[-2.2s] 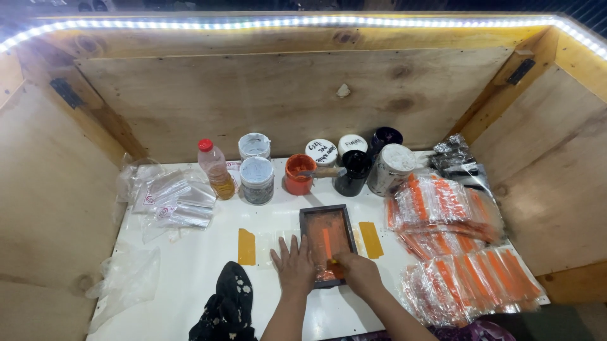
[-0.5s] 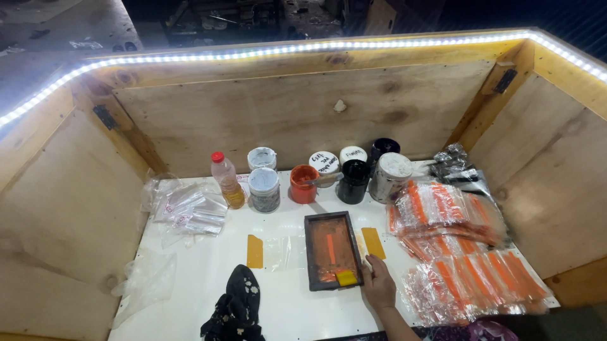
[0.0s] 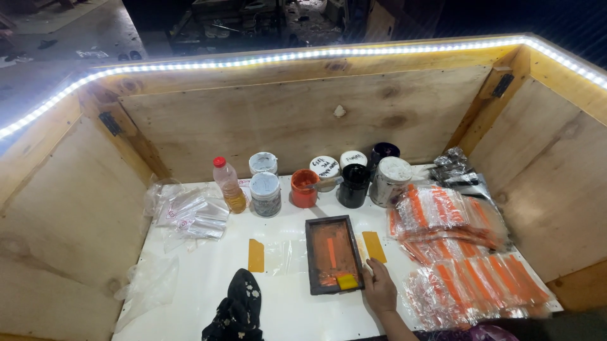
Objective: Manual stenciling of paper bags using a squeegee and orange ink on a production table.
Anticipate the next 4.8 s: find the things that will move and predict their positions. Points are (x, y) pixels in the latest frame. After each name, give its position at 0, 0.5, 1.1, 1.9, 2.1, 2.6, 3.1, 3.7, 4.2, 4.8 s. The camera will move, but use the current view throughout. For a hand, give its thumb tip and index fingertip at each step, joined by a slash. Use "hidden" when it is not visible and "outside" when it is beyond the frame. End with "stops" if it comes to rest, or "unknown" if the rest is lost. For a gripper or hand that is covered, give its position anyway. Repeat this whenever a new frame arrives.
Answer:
dark wooden stencil screen frame: (334, 254) (334, 254) (334, 254) (334, 254) (334, 254) (334, 254) (334, 254) (335, 254) (356, 242) (318, 253)
small yellow squeegee: (347, 281) (347, 281) (347, 281) (347, 281) (347, 281) (347, 281) (347, 281) (347, 281) (368, 270) (330, 281)
right hand: (366, 269)/(367, 260) (367, 269)/(369, 261) (354, 269)/(358, 263) (358, 270)/(358, 268) (358, 270)/(359, 267) (359, 270)/(358, 268) (361, 270)/(364, 262) (362, 270)/(362, 264) (379, 264)/(380, 260) (344, 270)/(341, 269)

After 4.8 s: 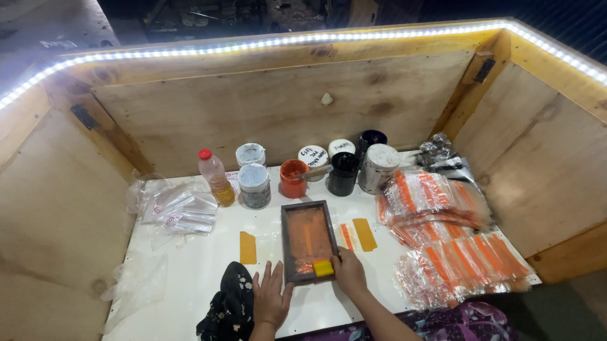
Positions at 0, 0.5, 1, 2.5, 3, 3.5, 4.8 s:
small yellow squeegee: (322, 268) (309, 273) (313, 273) (313, 273) (313, 273) (313, 273) (307, 265)
left hand: (291, 282)/(282, 262) (282, 282)/(273, 268) (284, 282)/(276, 268) (317, 282)/(328, 268) unknown
right hand: (335, 257)/(333, 256) (321, 260)/(320, 258) (322, 261)/(322, 256) (326, 265)/(327, 255) (329, 267)/(330, 256) (330, 268)/(331, 257) (309, 269)/(311, 271)

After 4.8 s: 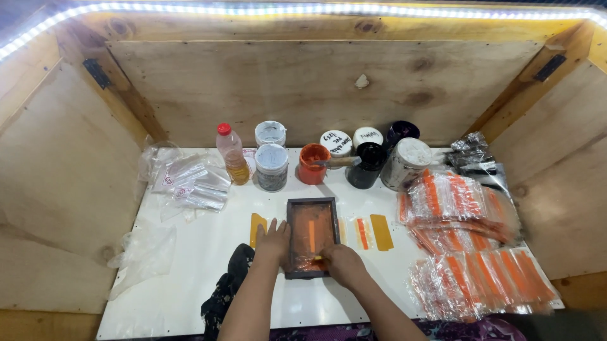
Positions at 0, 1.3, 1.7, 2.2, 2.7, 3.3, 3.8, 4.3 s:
small yellow squeegee: (320, 258) (311, 238) (311, 212) (311, 232) (314, 248) (317, 239) (307, 225) (310, 254)
left hand: (285, 270)/(289, 224) (285, 253)/(289, 229) (287, 251)/(290, 229) (286, 251)/(289, 228) (289, 258)/(291, 232) (296, 249)/(292, 240) (288, 257)/(291, 240) (288, 262)/(290, 231)
right hand: (321, 262)/(323, 263) (316, 249)/(316, 246) (320, 219)/(319, 221) (318, 241)/(317, 240) (326, 258)/(320, 257) (320, 242)/(318, 243) (315, 241)/(310, 232) (319, 258)/(314, 258)

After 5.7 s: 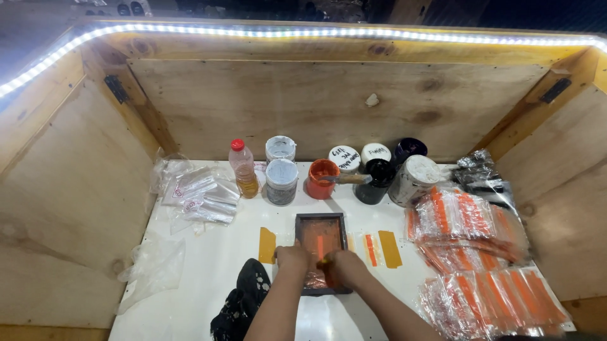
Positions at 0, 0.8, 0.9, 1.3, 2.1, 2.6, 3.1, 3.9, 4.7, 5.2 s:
small yellow squeegee: (322, 263) (328, 274) (325, 262) (317, 234) (318, 263) (319, 239) (315, 239) (315, 268) (314, 277) (311, 237)
left hand: (300, 273)/(302, 256) (297, 274)/(299, 247) (297, 273)/(299, 250) (296, 276)/(298, 244) (299, 270)/(297, 246) (296, 271)/(297, 245) (296, 272)/(294, 259) (297, 269)/(299, 234) (293, 262)/(296, 230) (290, 249)/(295, 231)
right hand: (324, 272)/(324, 267) (334, 278)/(332, 278) (324, 270)/(327, 269) (323, 239)/(319, 238) (326, 276)/(325, 280) (324, 251)/(318, 243) (317, 258)/(319, 248) (326, 281)/(319, 283) (328, 280)/(322, 283) (316, 244)/(314, 245)

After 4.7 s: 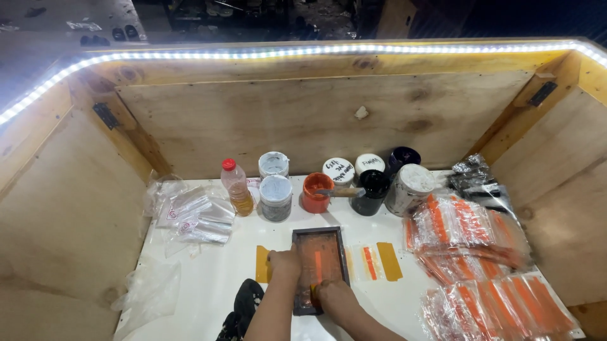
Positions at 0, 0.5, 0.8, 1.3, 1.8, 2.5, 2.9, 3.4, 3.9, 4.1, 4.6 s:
small yellow squeegee: (316, 292) (310, 250) (316, 282) (317, 254) (318, 275) (330, 271) (324, 289) (325, 291) (323, 278) (320, 251) (315, 276)
left hand: (293, 278)/(294, 244) (289, 264)/(293, 245) (287, 266)/(295, 246) (287, 267)/(294, 246) (291, 277)/(293, 243) (291, 276)/(294, 243) (296, 289)/(295, 245) (296, 303)/(296, 262) (291, 304)/(296, 263) (292, 302)/(295, 273) (295, 315)/(298, 268)
right hand: (330, 294)/(324, 297) (315, 257)/(314, 258) (320, 284)/(319, 279) (325, 257)/(323, 259) (330, 291)/(327, 287) (332, 272)/(330, 266) (337, 299)/(330, 296) (338, 299)/(332, 296) (319, 284)/(327, 281) (321, 256)/(318, 247) (323, 288)/(324, 284)

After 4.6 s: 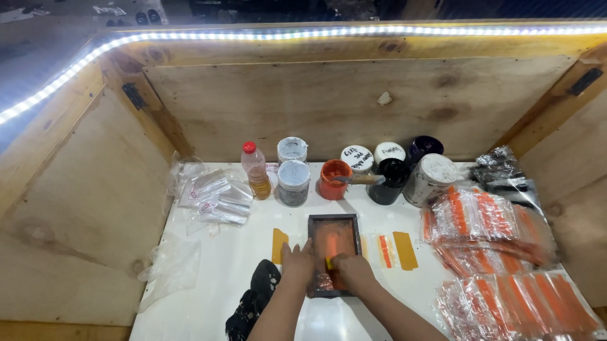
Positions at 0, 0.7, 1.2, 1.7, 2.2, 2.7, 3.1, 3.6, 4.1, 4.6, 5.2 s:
small yellow squeegee: (330, 263) (329, 238) (332, 267) (345, 238) (340, 238) (346, 264) (331, 249) (332, 230) (332, 252) (334, 279) (333, 234)
left hand: (310, 298)/(314, 254) (308, 280)/(311, 262) (308, 280)/(312, 260) (315, 285)/(314, 263) (309, 279)/(310, 260) (310, 282)/(312, 257) (312, 289)/(315, 259) (308, 281)/(310, 262) (307, 281)/(309, 260) (309, 289)/(313, 256) (310, 281)/(311, 262)
right hand: (337, 275)/(338, 271) (339, 242)/(335, 243) (340, 276)/(336, 276) (337, 246)/(344, 242) (350, 241)/(347, 244) (346, 271)/(346, 268) (339, 271)/(336, 258) (337, 238)/(333, 235) (336, 266)/(338, 262) (345, 283)/(339, 285) (335, 239)/(333, 240)

